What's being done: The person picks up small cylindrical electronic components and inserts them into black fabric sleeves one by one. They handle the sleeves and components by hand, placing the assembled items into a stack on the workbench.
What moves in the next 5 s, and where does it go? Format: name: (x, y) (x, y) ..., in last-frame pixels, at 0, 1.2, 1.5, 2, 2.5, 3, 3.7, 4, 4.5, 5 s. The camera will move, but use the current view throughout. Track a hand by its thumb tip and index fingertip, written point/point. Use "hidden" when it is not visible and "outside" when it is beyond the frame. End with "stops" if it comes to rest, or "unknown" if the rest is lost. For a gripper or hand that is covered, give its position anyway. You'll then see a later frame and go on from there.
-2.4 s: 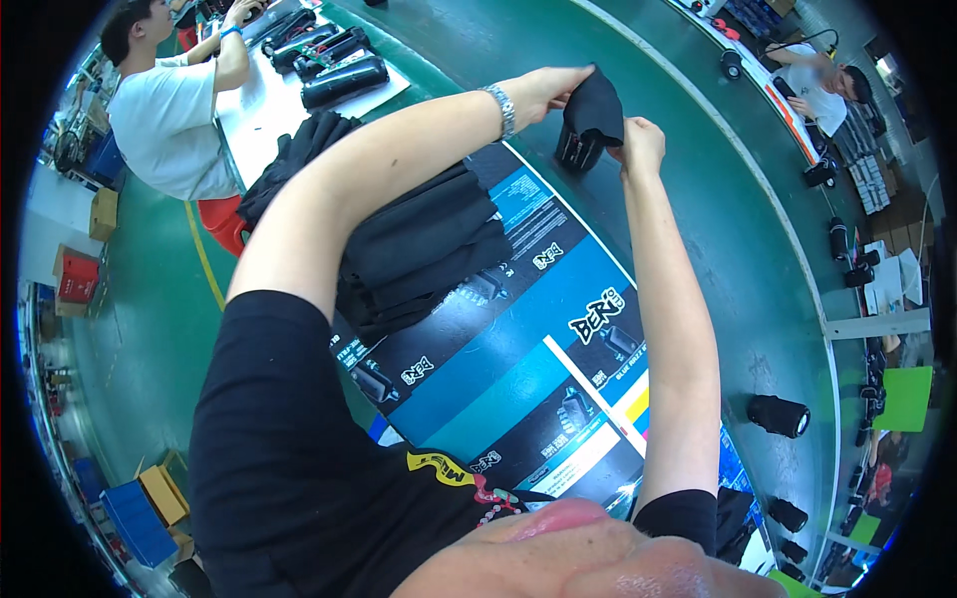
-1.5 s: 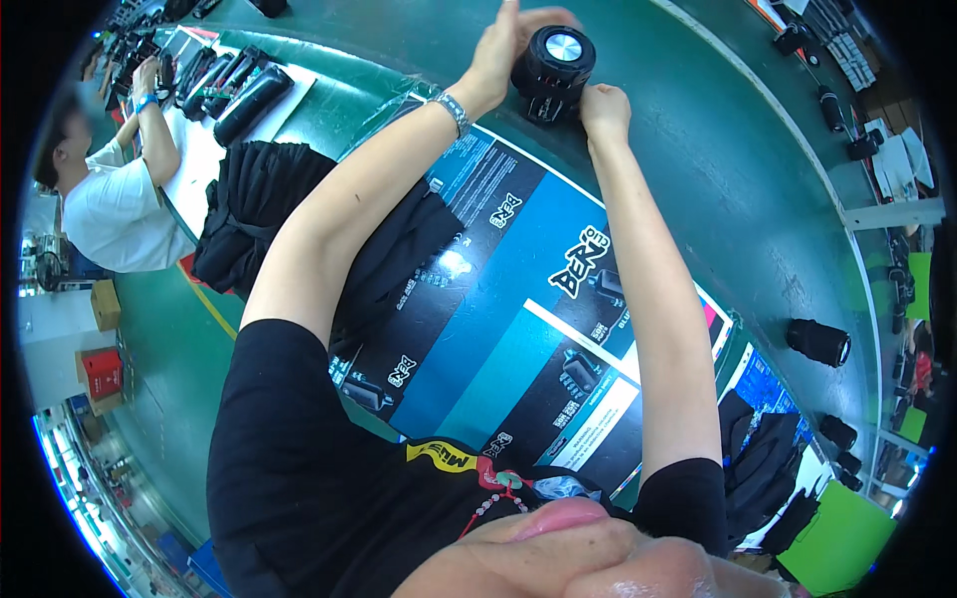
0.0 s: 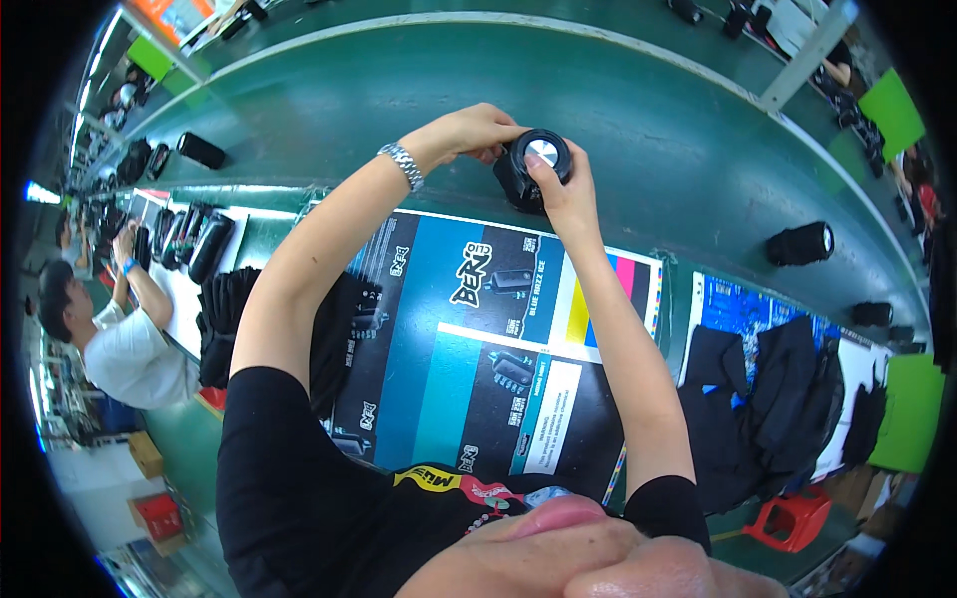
black cylindrical speaker: (532, 169) (569, 166) (579, 170) (608, 178) (617, 189) (671, 214) stops
black fabric sleeve: (508, 167) (554, 129) (554, 126) (599, 148) (595, 198) (593, 291) (584, 390) (579, 421) (579, 421) (566, 413)
left hand: (533, 131)/(523, 143) (587, 114)/(567, 119) (592, 136)/(575, 133) (575, 102)/(618, 124) (588, 132)/(611, 159) (710, 269)/(732, 240) (725, 486)/(757, 482) (737, 492)/(764, 467) (722, 505)/(763, 474) (720, 505)/(762, 476)
right hand: (525, 157)/(557, 140) (554, 142)/(587, 138) (572, 144)/(581, 139) (651, 118)/(610, 122) (668, 163)/(637, 178) (842, 424)/(834, 415) (629, 472)/(623, 469) (575, 449)/(569, 449) (569, 421)/(573, 414) (553, 411)/(556, 406)

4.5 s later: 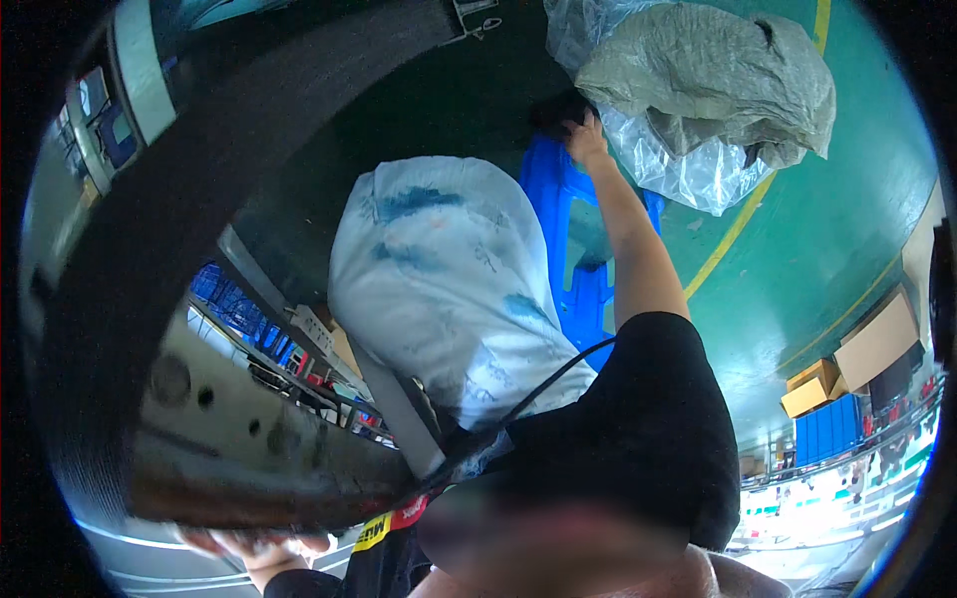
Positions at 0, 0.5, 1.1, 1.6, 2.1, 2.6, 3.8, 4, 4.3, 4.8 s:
black fabric sleeve: (559, 114) (558, 117) (582, 140) (592, 114) (566, 52) (591, 38) hidden outside (293, 486) (333, 492)
black fabric sleeve: hidden hidden hidden hidden hidden hidden (163, 524) (227, 476) (278, 467) (314, 474)
left hand: (313, 550)/(190, 518) (317, 546)/(191, 518) (309, 542)/(182, 508) (307, 541)/(180, 512) (303, 545)/(175, 517) (319, 528)/(169, 447) (176, 520)/(166, 508) (226, 478)/(220, 467) (279, 472)/(273, 463) (314, 469)/(305, 459)
right hand: (557, 134)/(552, 119) (552, 141)/(550, 128) (557, 144)/(539, 101) (587, 100)/(641, 83) (579, 25)/(585, 7) (617, 3)/outside unknown

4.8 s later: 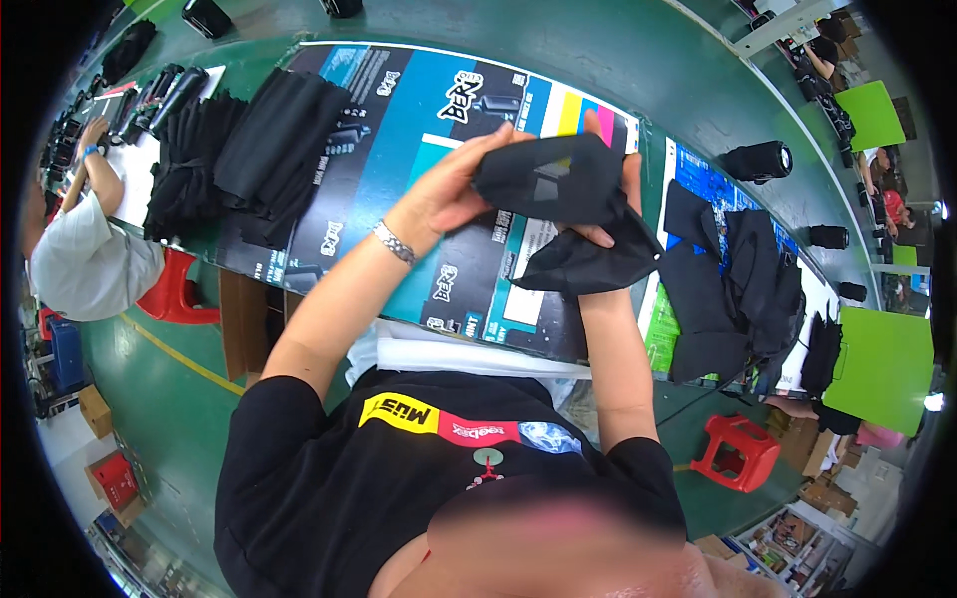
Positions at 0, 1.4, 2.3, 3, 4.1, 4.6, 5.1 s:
black cylindrical speaker: (341, 6) (341, 6) (341, 6) (341, 6) (341, 6) (341, 6) outside
black fabric sleeve: (586, 260) (599, 267) (592, 250) (588, 248) (496, 33) (513, 42) (503, 45)
black fabric sleeve: (547, 175) (540, 215) (539, 224) (517, 211) outside outside outside
left hand: (497, 127)/(530, 139) (521, 207)/(549, 160) (533, 176)/(537, 187) (512, 151)/(531, 167) outside outside outside
right hand: (635, 158)/(587, 129) (591, 196)/(574, 183) (563, 210)/(568, 202) (572, 195)/(566, 188) outside outside outside

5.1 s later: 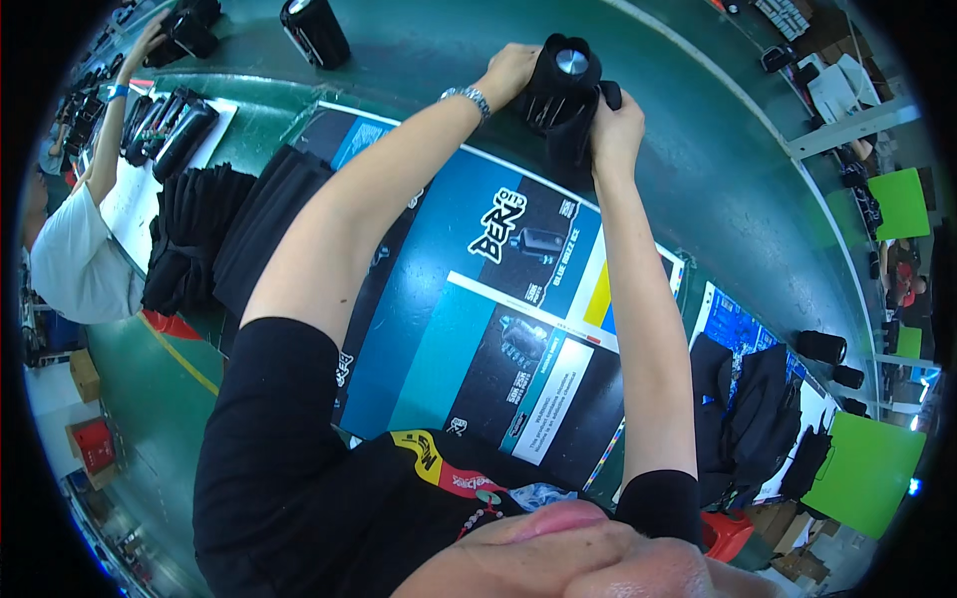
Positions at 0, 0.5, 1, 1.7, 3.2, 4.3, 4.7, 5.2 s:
black cylindrical speaker: (559, 87) (631, 124) (739, 287) (719, 192) (745, 230) (758, 292) stops
black fabric sleeve: (574, 149) (603, 176) (625, 265) (631, 196) hidden (736, 261) (623, 305) (552, 306)
black fabric sleeve: (568, 82) (599, 133) (639, 151) (661, 139) (694, 187) hidden hidden (491, 205)
left hand: (538, 58)/(543, 60) (581, 40)/(607, 75) (603, 59)/(678, 107) (656, 70)/(653, 81) (692, 134)/(701, 173) (699, 121)/(710, 153) (612, 272)/(613, 246) (451, 170)/(496, 174)
right hand: (594, 88)/(594, 89) (621, 117)/(616, 121) (665, 184)/(638, 187) (632, 151)/(689, 127) (715, 175)/(707, 178) (788, 240)/(772, 237) (682, 245)/(672, 249) (599, 258)/(592, 248)

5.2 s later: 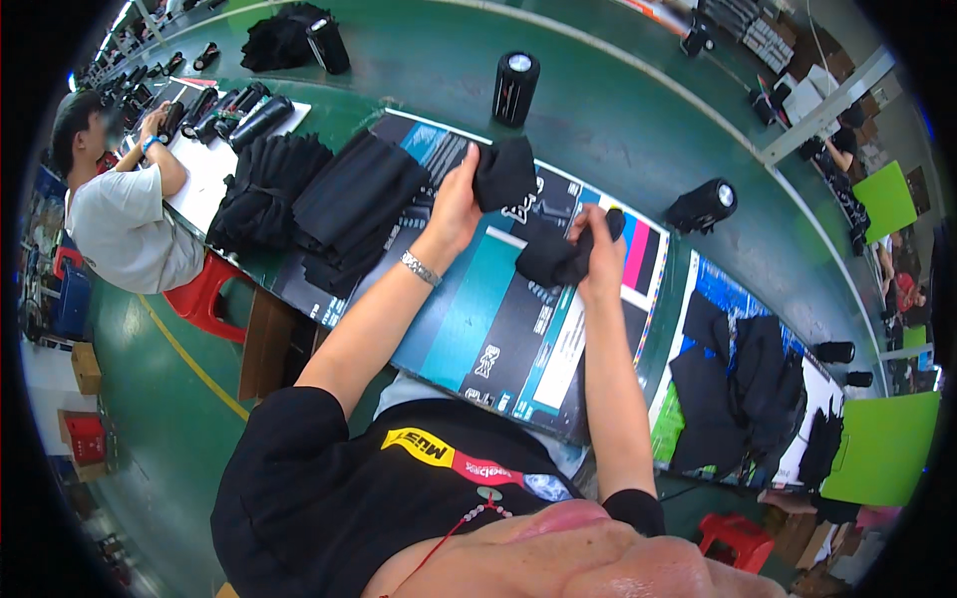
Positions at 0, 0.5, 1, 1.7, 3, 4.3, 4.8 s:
black fabric sleeve: (556, 257) (544, 274) (530, 276) (709, 325) (652, 298) (615, 332) (632, 302)
black fabric sleeve: (504, 173) (541, 189) (513, 187) (733, 274) (560, 289) (558, 276) (555, 274)
left hand: (476, 147)/(507, 153) (517, 166)/(538, 152) (501, 156)/(536, 158) (528, 181)/(559, 192) (569, 251)/(575, 247) (555, 236)/(564, 239) (555, 234)/(566, 237)
right hand: (588, 212)/(582, 208) (557, 216)/(563, 205) (539, 215)/(554, 208) (764, 270)/(757, 276) (684, 258)/(660, 230) (669, 270)/(641, 264) (679, 268)/(639, 245)

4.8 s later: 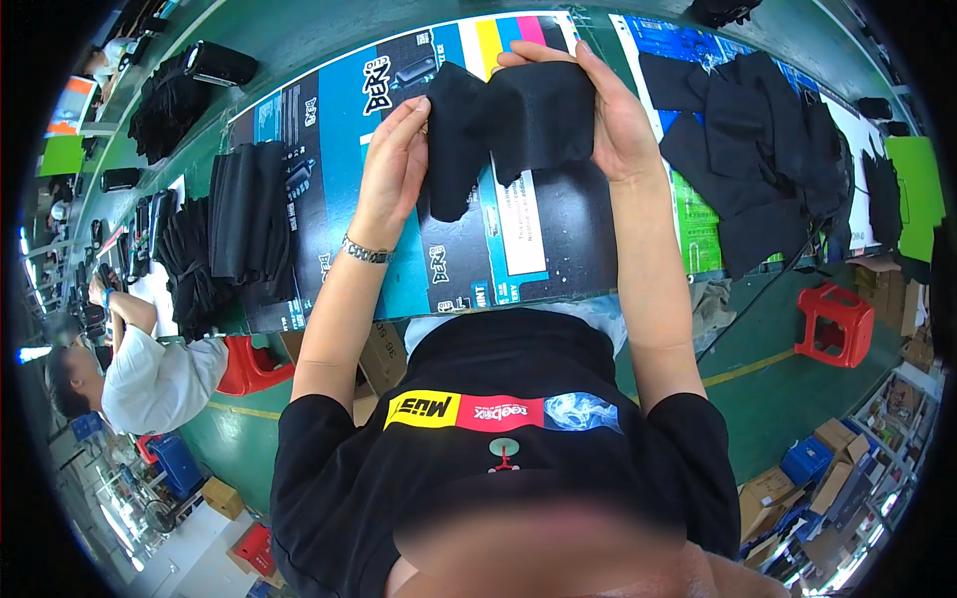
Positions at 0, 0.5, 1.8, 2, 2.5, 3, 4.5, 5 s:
black fabric sleeve: (543, 117) (532, 174) (754, 90) (754, 90) hidden hidden hidden hidden
black fabric sleeve: (456, 138) (481, 180) hidden hidden hidden hidden hidden hidden
black fabric sleeve: hidden hidden hidden (230, 210) (457, 55) (469, 80) outside outside
left hand: (422, 100)/(441, 94) (464, 123)/(473, 117) (239, 213)/(220, 204) (206, 224)/(196, 219) (396, 23)/(426, 20) (450, 31)/(477, 37) outside outside
right hand: (588, 42)/(520, 47) (514, 79)/(491, 82) (754, 56)/(760, 52) (743, 50)/(748, 43) (534, 32)/(525, 29) (538, 85)/(478, 38) outside outside

